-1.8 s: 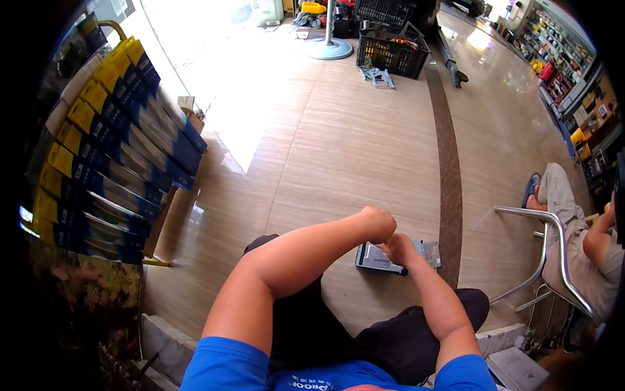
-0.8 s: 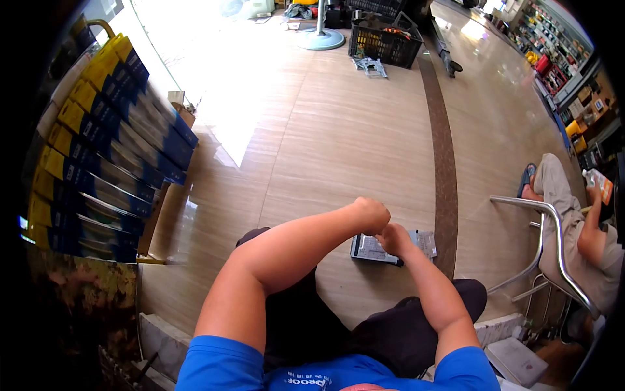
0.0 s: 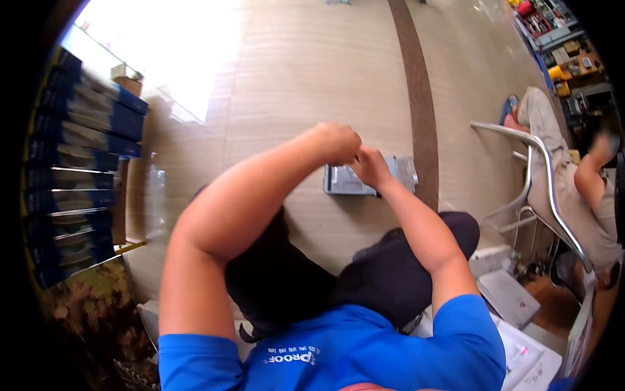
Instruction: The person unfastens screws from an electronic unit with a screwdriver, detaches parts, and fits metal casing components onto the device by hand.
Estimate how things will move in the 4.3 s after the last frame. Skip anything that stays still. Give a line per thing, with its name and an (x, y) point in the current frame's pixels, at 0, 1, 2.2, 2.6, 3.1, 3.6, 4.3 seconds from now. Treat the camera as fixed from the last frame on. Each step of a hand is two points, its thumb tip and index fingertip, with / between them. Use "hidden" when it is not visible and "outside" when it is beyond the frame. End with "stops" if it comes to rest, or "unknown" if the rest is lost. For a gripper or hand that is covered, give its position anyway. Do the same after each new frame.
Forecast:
left hand: (345, 159)/(345, 156) (347, 160)/(341, 153) (346, 161)/(341, 153) (347, 159)/(345, 149) (362, 172)/(359, 158) (348, 175)/(343, 164) (338, 173)/(331, 165)
right hand: (347, 157)/(351, 152) (348, 164)/(349, 158) (343, 165)/(351, 162) (344, 164)/(348, 156) (350, 167)/(358, 167) (357, 162)/(357, 160) (344, 168)/(348, 166)

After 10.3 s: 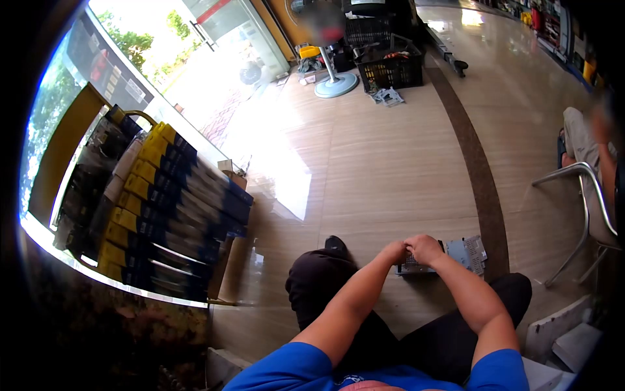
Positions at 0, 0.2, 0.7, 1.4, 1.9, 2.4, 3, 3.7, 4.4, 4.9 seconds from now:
left hand: (409, 252)/(407, 252) (407, 254)/(405, 254) (412, 253)/(407, 252) (411, 253)/(408, 252) (353, 162)/(332, 145) (382, 219)/(381, 201) (402, 235)/(405, 219) (397, 243)/(400, 230) stops

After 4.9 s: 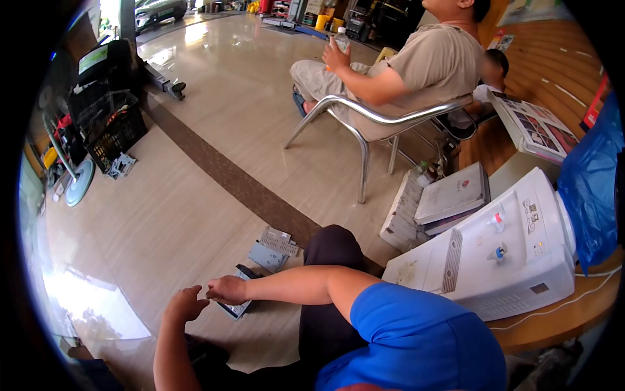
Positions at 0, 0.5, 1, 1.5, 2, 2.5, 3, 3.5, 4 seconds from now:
left hand: (207, 304)/(198, 290) (206, 303)/(198, 289) (203, 299)/(194, 285) (198, 298)/(189, 283) (198, 297)/(189, 281) (199, 297)/(189, 280) (192, 294)/(184, 280) (193, 292)/(184, 275) (192, 289)/(183, 275)

